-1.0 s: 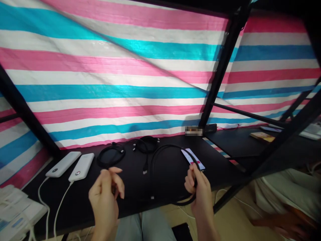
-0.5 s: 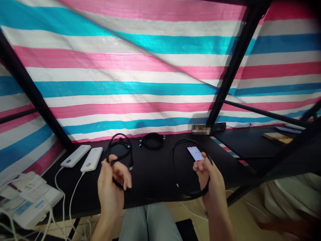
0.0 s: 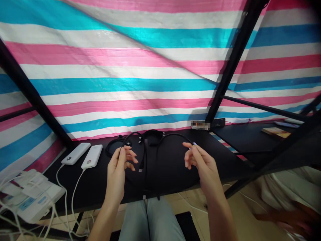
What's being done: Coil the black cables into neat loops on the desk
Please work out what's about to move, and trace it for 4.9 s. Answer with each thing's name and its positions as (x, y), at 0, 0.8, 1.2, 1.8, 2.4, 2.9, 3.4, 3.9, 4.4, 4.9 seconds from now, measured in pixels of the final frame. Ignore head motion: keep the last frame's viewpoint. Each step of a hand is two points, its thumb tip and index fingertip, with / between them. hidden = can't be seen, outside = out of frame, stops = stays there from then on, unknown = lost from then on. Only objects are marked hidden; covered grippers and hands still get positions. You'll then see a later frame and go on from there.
black cable with silver plugs: (153, 164) (174, 168) (164, 158) (162, 156) (172, 156) (172, 148) (169, 162) (166, 158) (164, 158) (157, 169)
left hand: (126, 148)/(131, 149) (136, 160)/(139, 152) (109, 143)/(100, 132) (143, 148)/(139, 127) (130, 153)/(128, 146) (117, 130)/(120, 133) (147, 133)/(146, 136) (139, 127)/(149, 135) (138, 124)/(141, 125) (120, 151)/(121, 152)
right hand: (192, 147)/(183, 144) (230, 157)/(218, 156) (230, 158)/(223, 154) (205, 157)/(200, 149) (230, 151)/(224, 153) (247, 153)/(242, 147) (233, 155)/(229, 150) (212, 154)/(210, 147) (203, 153)/(201, 145) (202, 151)/(200, 143)

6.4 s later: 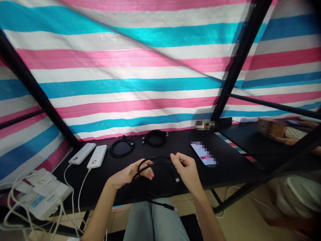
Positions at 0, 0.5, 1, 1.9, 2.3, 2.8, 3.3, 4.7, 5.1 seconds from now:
black cable with silver plugs: (156, 174) (163, 179) (170, 171) (179, 159) (162, 156) (166, 171) (163, 179) (177, 188) (165, 207)
left hand: (139, 166)/(152, 159) (154, 158)/(152, 166) (162, 171)/(168, 170) (167, 163)/(174, 169) (165, 165)/(172, 162) (149, 166)/(152, 166) (146, 170)/(151, 168) (163, 184)/(168, 188) (144, 184)/(139, 207)
right hand: (171, 155)/(182, 168) (175, 161)/(184, 173) (171, 170)/(180, 154) (202, 154)/(199, 170) (176, 161)/(172, 175) (170, 178)/(179, 153) (164, 184)/(168, 158) (181, 185)/(177, 175) (182, 196)/(183, 174)

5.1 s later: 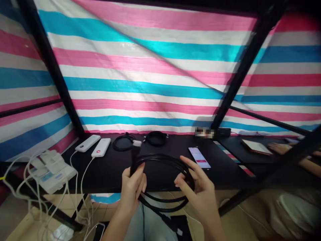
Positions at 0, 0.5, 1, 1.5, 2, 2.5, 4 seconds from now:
black cable with silver plugs: (161, 182) (157, 183) (154, 191) (162, 190) (161, 174) (161, 151) (161, 136)
left hand: (146, 164)/(140, 181) (137, 171)/(133, 198) (143, 188)/(137, 195) (158, 185)/(147, 197) (153, 161)/(150, 175) (153, 151)/(150, 151) (154, 136)/(151, 132)
right hand: (176, 174)/(178, 161) (183, 176)/(185, 206) (165, 180)/(172, 163) (171, 182)/(176, 187) (168, 161)/(171, 168) (168, 147)/(168, 150) (169, 133)/(170, 133)

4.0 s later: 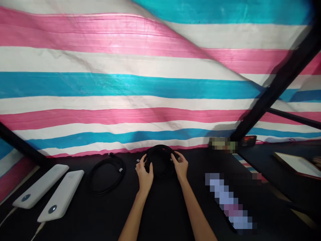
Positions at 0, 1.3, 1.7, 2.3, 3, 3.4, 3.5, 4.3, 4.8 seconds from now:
left hand: (151, 163)/(146, 155) (148, 164)/(147, 156) (166, 175)/(162, 168) (145, 161)/(141, 155) stops
right hand: (173, 154)/(174, 152) (170, 156)/(171, 151) (170, 155)/(170, 151) (168, 156)/(168, 152) (164, 162)/(166, 167) (167, 157)/(168, 156) (168, 158)/(169, 154) stops

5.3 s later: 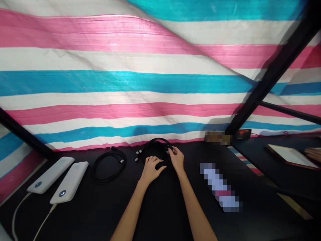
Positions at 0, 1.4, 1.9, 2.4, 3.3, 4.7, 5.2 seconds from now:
left hand: (165, 166)/(164, 162) (164, 165)/(162, 161) (164, 165)/(160, 160) (152, 159)/(152, 150) (162, 164)/(160, 157) (149, 159)/(147, 148) (164, 170)/(160, 156)

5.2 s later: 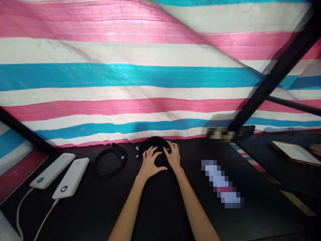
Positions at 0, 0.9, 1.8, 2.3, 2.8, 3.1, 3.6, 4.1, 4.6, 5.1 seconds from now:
black cable with silver plugs: (109, 161) (109, 161) (109, 161) (109, 161) (108, 163) (108, 170) (107, 203) (109, 234) (111, 234) outside
left hand: (165, 167)/(161, 152) (158, 165)/(161, 159) (161, 162)/(159, 160) (158, 156)/(157, 155) (125, 164)/(119, 161) (124, 170)/(123, 171) (131, 187)/(130, 188) (119, 219)/(127, 203) (78, 227)/(96, 228) outside
right hand: (165, 147)/(167, 141) (165, 148)/(167, 141) (166, 147)/(165, 145) (169, 146)/(169, 143) (171, 148)/(169, 147) (170, 155)/(167, 153) (151, 181)/(150, 176) outside/(128, 234) outside outside

